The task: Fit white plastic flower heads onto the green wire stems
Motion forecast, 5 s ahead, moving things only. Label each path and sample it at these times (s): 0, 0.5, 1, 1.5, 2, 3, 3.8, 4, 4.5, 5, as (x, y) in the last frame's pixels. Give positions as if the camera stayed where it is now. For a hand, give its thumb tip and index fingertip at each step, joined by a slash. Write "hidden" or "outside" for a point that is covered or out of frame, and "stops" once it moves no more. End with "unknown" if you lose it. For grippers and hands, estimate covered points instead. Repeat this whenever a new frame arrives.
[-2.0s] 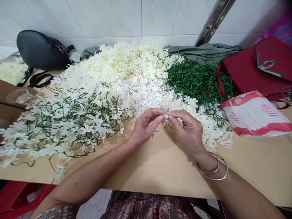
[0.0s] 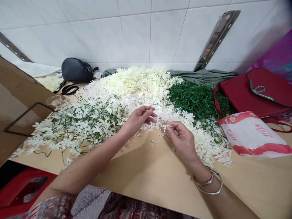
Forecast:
white plastic flower head: (167, 128) (167, 130) (164, 135) (161, 137) (160, 136) (156, 137) (165, 130) (164, 131) (162, 134) (161, 134)
green wire stem: (151, 108) (149, 128) (151, 133) (150, 135) (152, 135) (151, 132) (150, 127) (150, 129) (153, 137) (153, 138)
left hand: (154, 109)/(154, 111) (151, 125)/(155, 131) (156, 130)/(156, 136) (156, 134)/(158, 138) (155, 135)/(157, 135) (154, 136)/(155, 136) (151, 127)/(153, 127) (153, 127)/(154, 129) (157, 132)/(156, 137) (158, 132)/(156, 138)
right hand: (167, 128)/(166, 127) (166, 129)/(167, 129) (162, 133)/(163, 135) (159, 135)/(161, 136) (159, 134)/(161, 135) (156, 136)/(156, 137) (162, 130)/(165, 132) (161, 131)/(164, 132) (159, 134)/(161, 135) (158, 133)/(162, 136)

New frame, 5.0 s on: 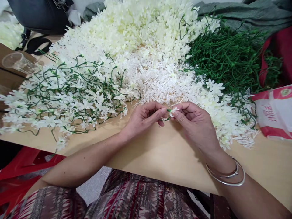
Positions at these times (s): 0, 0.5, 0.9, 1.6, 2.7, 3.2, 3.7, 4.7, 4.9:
green wire stem: (162, 117) (160, 120) (160, 126) (159, 125) (160, 120) (159, 123) (155, 122) (154, 122) (154, 124)
left hand: (171, 110)/(165, 117) (171, 111)/(165, 117) (170, 112)/(167, 121) (170, 112)/(168, 122) (176, 115)/(166, 116) (173, 113)/(168, 114) (166, 112)/(165, 107) (168, 111)/(163, 111) (169, 115)/(165, 115)
right hand: (170, 111)/(173, 114) (165, 113)/(170, 116) (168, 113)/(172, 113) (174, 111)/(170, 108) (173, 111)/(176, 107) (170, 113)/(174, 113) (172, 111)/(174, 112) (172, 111)/(175, 110) (172, 112)/(174, 113)

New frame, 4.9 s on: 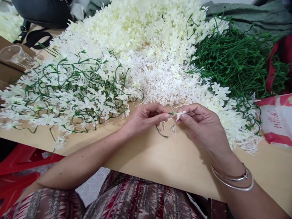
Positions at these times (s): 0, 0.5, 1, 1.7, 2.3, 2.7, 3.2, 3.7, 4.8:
white plastic flower head: (180, 115) (178, 117) (177, 118) (175, 117) (177, 118) (174, 116) (177, 115) (175, 117) (168, 133)
green wire stem: (157, 126) (158, 125) (157, 127) (157, 128) (159, 131) (158, 130) (159, 130) (158, 128) (154, 135)
left hand: (174, 117)/(169, 118) (174, 115)/(171, 117) (173, 118)/(169, 119) (179, 119)/(169, 122) (181, 122)/(173, 122) (177, 118)/(170, 122) (177, 117)/(171, 120) (175, 119)/(170, 123) (165, 130)/(165, 133)
right hand: (176, 115)/(178, 115) (177, 117)/(177, 117) (174, 118)/(177, 119) (172, 117)/(174, 119) (175, 117)/(176, 118) (172, 116)/(174, 119) (180, 111)/(177, 113) (172, 117)/(175, 120) (187, 106)/(184, 110)

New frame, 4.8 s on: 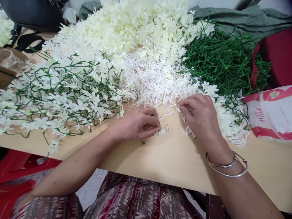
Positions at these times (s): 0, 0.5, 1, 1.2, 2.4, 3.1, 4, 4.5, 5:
green wire stem: (147, 134) (144, 128) (144, 128) (144, 128) (144, 128) (144, 128) (145, 128) (158, 117) (158, 117)
white plastic flower head: hidden hidden (192, 81) (183, 79) (192, 99) (189, 100) (188, 106) (180, 109) (169, 115)
white plastic stamen sprig: (178, 108) (174, 104) (172, 104) (175, 103) (195, 99) (192, 97) (197, 104) (186, 108) (175, 114)
left hand: (158, 129)/(158, 132) (165, 105)/(168, 101) (187, 82)/(188, 84) (188, 82)/(191, 80) (197, 101)/(185, 101) (195, 104)/(187, 106) (144, 150)/(143, 150) (165, 119)/(164, 114) (164, 121)/(161, 114)
right hand: (179, 105)/(177, 109) (180, 105)/(176, 106) (178, 106)/(172, 110) (181, 104)/(174, 109) (192, 98)/(190, 103) (187, 102)/(192, 104) (184, 106)/(189, 106) (178, 108)/(179, 109) (167, 115)/(170, 117)

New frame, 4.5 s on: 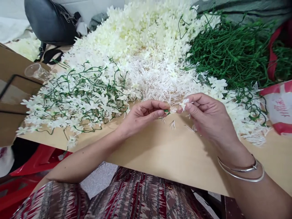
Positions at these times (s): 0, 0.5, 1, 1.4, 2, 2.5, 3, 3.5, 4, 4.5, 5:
white plastic flower head: hidden hidden hidden hidden (173, 125) (166, 135) (166, 136) (166, 135) (165, 135) (163, 132) (163, 133)
green wire stem: (162, 113) (162, 113) (161, 115) (161, 117) (157, 123) (154, 128) (156, 130) (154, 131) (154, 129) (152, 126) (152, 126)
white plastic flower head: (184, 104) (173, 111) (171, 113) (168, 115) (172, 114) (171, 115) (171, 115) (172, 116) (172, 115) (169, 113) (169, 113)
white plastic stamen sprig: (190, 103) (179, 109) (176, 112) (174, 113) (176, 111) hidden hidden hidden hidden hidden hidden
left hand: (168, 114)/(168, 110) (167, 117)/(165, 110) (169, 118)/(165, 113) (169, 117)/(163, 113) (171, 116)/(165, 116) (172, 117)/(165, 119) (172, 117)/(166, 119) (169, 118)/(165, 119) (171, 119)/(165, 119) (167, 114)/(162, 117) (166, 114)/(164, 116)
right hand: (182, 104)/(183, 105) (170, 111)/(174, 113) (168, 115)/(171, 117) (167, 117)/(167, 116) (167, 115)/(171, 113) (165, 118)/(173, 117) (165, 118)/(173, 118) (168, 117)/(173, 116) (166, 118)/(173, 118) (166, 113)/(171, 116) (165, 113)/(169, 115)

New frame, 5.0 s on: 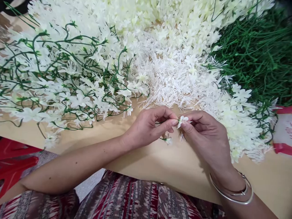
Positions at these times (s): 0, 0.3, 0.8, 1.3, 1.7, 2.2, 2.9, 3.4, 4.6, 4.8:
white plastic flower head: (169, 141) (174, 142) (173, 142) (173, 141) (172, 142) (171, 142) (174, 139) (175, 139) (176, 134) (174, 136)
green wire stem: (162, 136) (163, 136) (163, 137) (163, 137) (163, 138) (162, 138) (165, 136) (166, 136) stops
left hand: (182, 124)/(176, 124) (181, 125)/(179, 124) (177, 124)/(176, 128) (183, 124)/(176, 126) (185, 125)/(177, 125) (184, 124)/(175, 124) (179, 124)/(175, 127) (176, 122)/(174, 127) (178, 119)/(173, 125) (180, 119)/(174, 123)
right hand: (178, 121)/(183, 124) (181, 122)/(184, 124) (179, 124)/(181, 128) (178, 125)/(186, 119) (181, 122)/(183, 122) (181, 122)/(185, 123) (179, 123)/(181, 125) (178, 122)/(179, 124) (179, 119)/(180, 121) (180, 118)/(182, 117)

